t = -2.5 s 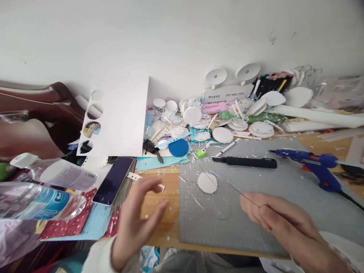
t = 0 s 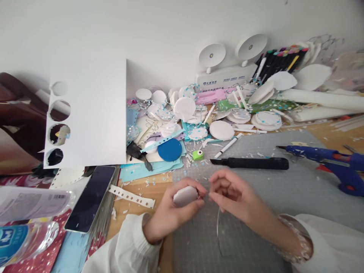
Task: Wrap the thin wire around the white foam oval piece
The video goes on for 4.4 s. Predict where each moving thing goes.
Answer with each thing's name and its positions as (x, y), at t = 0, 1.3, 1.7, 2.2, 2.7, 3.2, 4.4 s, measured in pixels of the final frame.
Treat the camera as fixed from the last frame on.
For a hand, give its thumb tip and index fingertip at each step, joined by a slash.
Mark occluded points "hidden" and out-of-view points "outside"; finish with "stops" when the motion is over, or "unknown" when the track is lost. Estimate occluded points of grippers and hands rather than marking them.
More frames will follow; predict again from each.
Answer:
white foam oval piece: (185, 196) (178, 186) (191, 189) (197, 196) (201, 199) (203, 204) (201, 203)
thin looped metal wire: (219, 216) (223, 189) (239, 187) (235, 200) (230, 207) (224, 212) (215, 213)
left hand: (205, 202)/(207, 194) (174, 174)/(186, 172) (183, 176)/(195, 168) (188, 185)/(199, 172) (193, 192)/(201, 179) (197, 200)/(205, 182) (201, 203)/(204, 184)
right hand: (209, 191)/(212, 184) (208, 200)/(214, 162) (252, 210)/(216, 167) (240, 227)/(213, 175) (221, 238)/(209, 182) (216, 233)/(206, 187) (213, 222)/(201, 189)

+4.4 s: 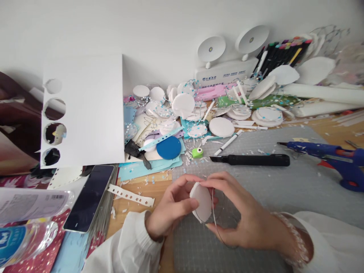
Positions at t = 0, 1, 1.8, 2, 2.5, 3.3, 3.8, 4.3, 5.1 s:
white foam oval piece: (201, 202) (195, 201) (194, 197) (195, 197) (196, 197) (199, 195) (200, 196) (195, 191) (198, 199)
thin looped metal wire: (215, 212) (225, 212) (223, 212) (223, 212) (223, 213) (214, 215) (212, 215) (225, 213) (225, 216)
left hand: (201, 203)/(204, 183) (195, 210)/(200, 182) (198, 208)/(198, 180) (197, 210)/(198, 180) (199, 214)/(199, 179) (202, 216)/(202, 178) (202, 213)/(202, 177) (186, 188)/(197, 173) (186, 188)/(201, 182)
right hand: (213, 220)/(201, 188) (210, 216)/(217, 166) (210, 214)/(213, 169) (209, 213)/(213, 170) (210, 214)/(212, 175) (214, 210)/(205, 186) (213, 211)/(202, 183) (217, 214)/(211, 184) (217, 221)/(211, 190)

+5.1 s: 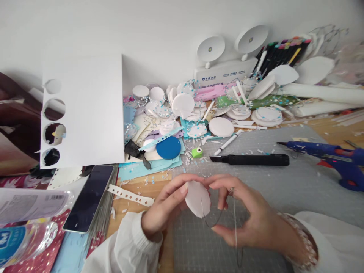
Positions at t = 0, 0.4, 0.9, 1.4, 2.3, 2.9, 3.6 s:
white foam oval piece: (197, 199) (187, 199) (184, 205) (187, 207) (187, 189) (198, 192) (202, 196)
thin looped metal wire: (225, 216) (221, 214) (206, 212) (206, 209) (220, 215) (217, 216) (213, 216)
left hand: (186, 188)/(201, 182) (187, 183)/(197, 190) (195, 185)/(198, 201) (197, 190)/(202, 204) (183, 185)/(189, 164) (203, 212)/(202, 177) (207, 219)/(204, 177)
right hand: (216, 221)/(211, 190) (217, 215)/(211, 193) (212, 213)/(202, 188) (210, 204)/(205, 180) (212, 216)/(207, 182) (209, 217)/(203, 183) (210, 213)/(205, 182)

